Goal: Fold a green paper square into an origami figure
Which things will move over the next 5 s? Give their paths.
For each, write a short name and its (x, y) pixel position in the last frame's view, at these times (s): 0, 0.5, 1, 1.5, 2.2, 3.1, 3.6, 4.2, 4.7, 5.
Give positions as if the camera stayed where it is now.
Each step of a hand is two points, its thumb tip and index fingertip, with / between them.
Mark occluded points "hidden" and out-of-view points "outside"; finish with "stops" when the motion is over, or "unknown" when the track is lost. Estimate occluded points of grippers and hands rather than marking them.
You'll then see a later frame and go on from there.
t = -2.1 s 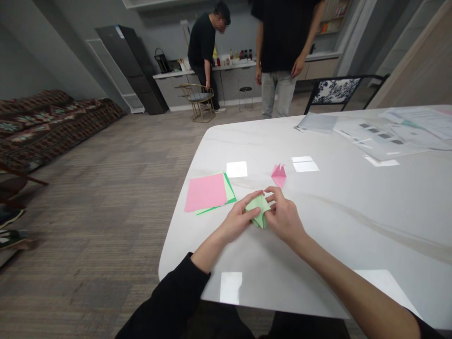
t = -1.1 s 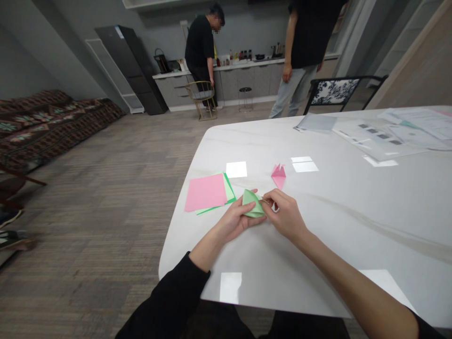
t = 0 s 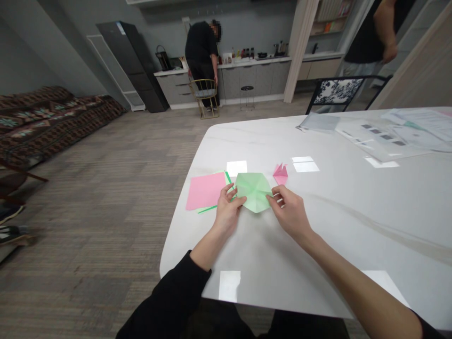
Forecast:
light green origami paper: (254, 192) (255, 190) (251, 205) (253, 210) (258, 213) (250, 221) (251, 226) (250, 205) (252, 205) (253, 209)
left hand: (248, 197)/(236, 185) (252, 201)/(244, 184) (254, 201)/(249, 192) (254, 206)/(249, 200) (265, 214)/(265, 195) (258, 220)/(258, 212) (257, 225)/(259, 218) (257, 206)/(252, 195) (260, 206)/(259, 202) (259, 212)/(257, 211)
right hand: (270, 197)/(272, 199) (268, 204)/(264, 202) (261, 211)/(254, 204) (263, 210)/(264, 206) (270, 208)/(269, 207) (262, 231)/(250, 202) (260, 225)/(246, 204) (262, 209)/(263, 216) (260, 208)/(256, 212) (263, 208)/(264, 215)

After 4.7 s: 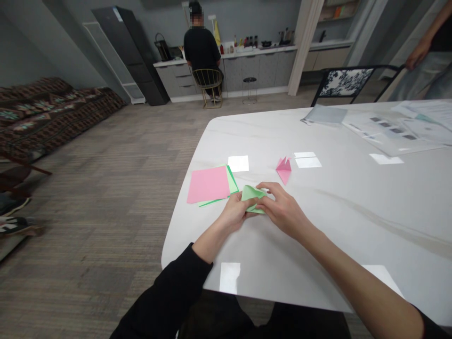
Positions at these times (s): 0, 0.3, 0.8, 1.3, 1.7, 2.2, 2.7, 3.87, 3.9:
left hand: (262, 200)/(260, 196) (260, 206)/(258, 205) (258, 202)/(258, 202) (260, 198)/(265, 194) (261, 194)/(269, 195) (262, 195)/(257, 188) (257, 189)/(260, 186) (250, 199)/(241, 201) (250, 199)/(241, 200)
right hand: (262, 202)/(258, 206) (265, 202)/(266, 209) (265, 201)/(270, 208) (268, 197)/(267, 201) (271, 196)/(269, 199) (266, 196)/(269, 195) (266, 199)/(267, 203) (271, 206)/(264, 200) (272, 206)/(264, 200)

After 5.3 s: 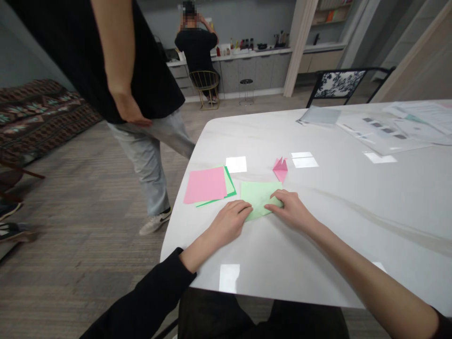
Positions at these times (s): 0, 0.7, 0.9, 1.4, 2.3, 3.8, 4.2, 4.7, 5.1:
left hand: (244, 217)/(256, 210) (255, 245)/(259, 214) (255, 245)/(259, 214) (255, 245)/(259, 215) (250, 241)/(253, 217) (240, 238)/(248, 219) (240, 243)/(248, 224) stops
right hand: (266, 205)/(279, 209) (265, 200)/(274, 206) (265, 200)/(273, 206) (266, 200)/(272, 206) (264, 210)/(253, 212) (255, 213)/(255, 215) (254, 213)/(256, 211) (251, 212)/(254, 216) (252, 212)/(255, 216)

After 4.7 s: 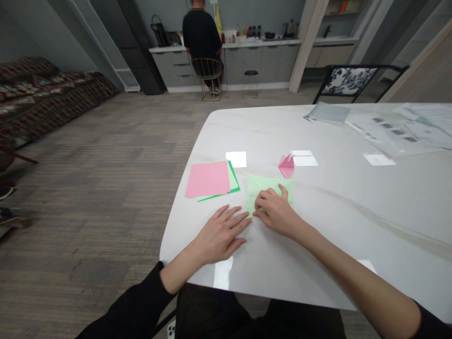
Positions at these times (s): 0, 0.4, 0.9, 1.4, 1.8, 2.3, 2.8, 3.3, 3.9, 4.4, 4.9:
left hand: (245, 242)/(253, 221) (245, 241)/(254, 220) (242, 237)/(253, 221) (237, 229)/(249, 215) (239, 231)/(252, 218) (240, 231)/(251, 220) (246, 235)/(258, 219) (244, 235)/(254, 221) (237, 229)/(249, 217) stops

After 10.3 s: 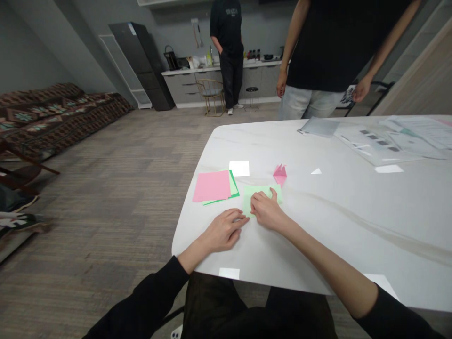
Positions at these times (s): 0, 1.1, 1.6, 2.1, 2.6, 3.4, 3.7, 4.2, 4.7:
light green origami paper: (261, 200) (251, 198) (248, 199) (248, 201) (247, 202) (258, 186) (259, 189) stops
left hand: (238, 230)/(252, 221) (251, 235)/(257, 222) (250, 231)/(260, 222) (254, 239)/(263, 221) (254, 239)/(264, 222) (261, 200)/(261, 201) (259, 203)/(259, 206) stops
right hand: (256, 209)/(254, 211) (260, 208)/(269, 187) (261, 205)/(267, 188) (262, 207)/(266, 192) (258, 208)/(263, 209) (261, 197)/(262, 203) (259, 199)/(260, 205) stops

